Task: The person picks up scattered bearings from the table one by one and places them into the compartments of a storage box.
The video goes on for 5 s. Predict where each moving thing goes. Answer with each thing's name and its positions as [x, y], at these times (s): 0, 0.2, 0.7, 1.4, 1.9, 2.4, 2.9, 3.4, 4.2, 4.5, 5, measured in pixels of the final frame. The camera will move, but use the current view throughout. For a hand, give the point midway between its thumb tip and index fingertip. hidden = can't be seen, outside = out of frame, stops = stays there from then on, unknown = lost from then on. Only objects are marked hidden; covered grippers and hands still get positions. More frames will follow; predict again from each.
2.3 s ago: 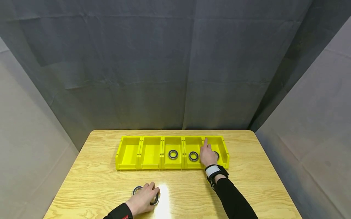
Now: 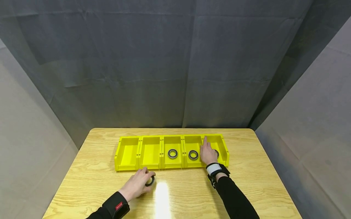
black and silver ring bearing: [149, 179] [148, 175] [148, 161] [149, 150] [150, 143] [150, 145] [152, 150] [153, 153] hidden hidden [152, 154]
left hand: [156, 181] [155, 175] [153, 162] [155, 150] [155, 144] [156, 146] [157, 149] [157, 150] [157, 152] [158, 151] [159, 149]

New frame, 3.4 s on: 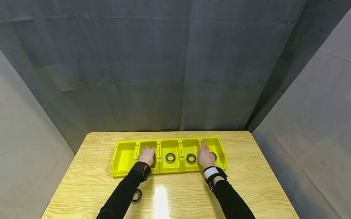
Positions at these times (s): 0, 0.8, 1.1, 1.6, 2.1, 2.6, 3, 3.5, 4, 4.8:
left hand: [155, 154] [154, 155] [156, 154] [157, 153] [155, 152] [152, 151] [145, 153] [139, 157] [135, 167] [136, 178]

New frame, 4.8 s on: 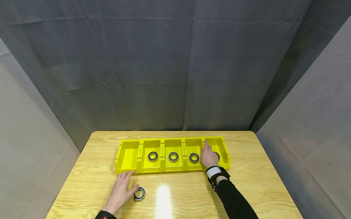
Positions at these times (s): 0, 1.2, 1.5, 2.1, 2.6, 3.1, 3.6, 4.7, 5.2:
black and silver ring bearing: [139, 193] [140, 193] [140, 193] [139, 193] [140, 192] [138, 192] [135, 188] [128, 172] [129, 165]
left hand: [139, 177] [147, 189] [147, 191] [146, 191] [146, 191] [144, 189] [142, 185] [133, 168] [133, 162]

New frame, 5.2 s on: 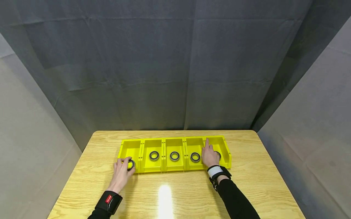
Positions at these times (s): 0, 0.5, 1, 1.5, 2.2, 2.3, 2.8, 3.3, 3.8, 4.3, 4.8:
black and silver ring bearing: [130, 164] [129, 159] [129, 154] [131, 155] [134, 157] stops
left hand: [135, 162] [133, 156] [133, 151] [135, 152] [137, 154] [137, 154] [137, 154] [137, 154] [137, 157] [139, 154] [136, 153]

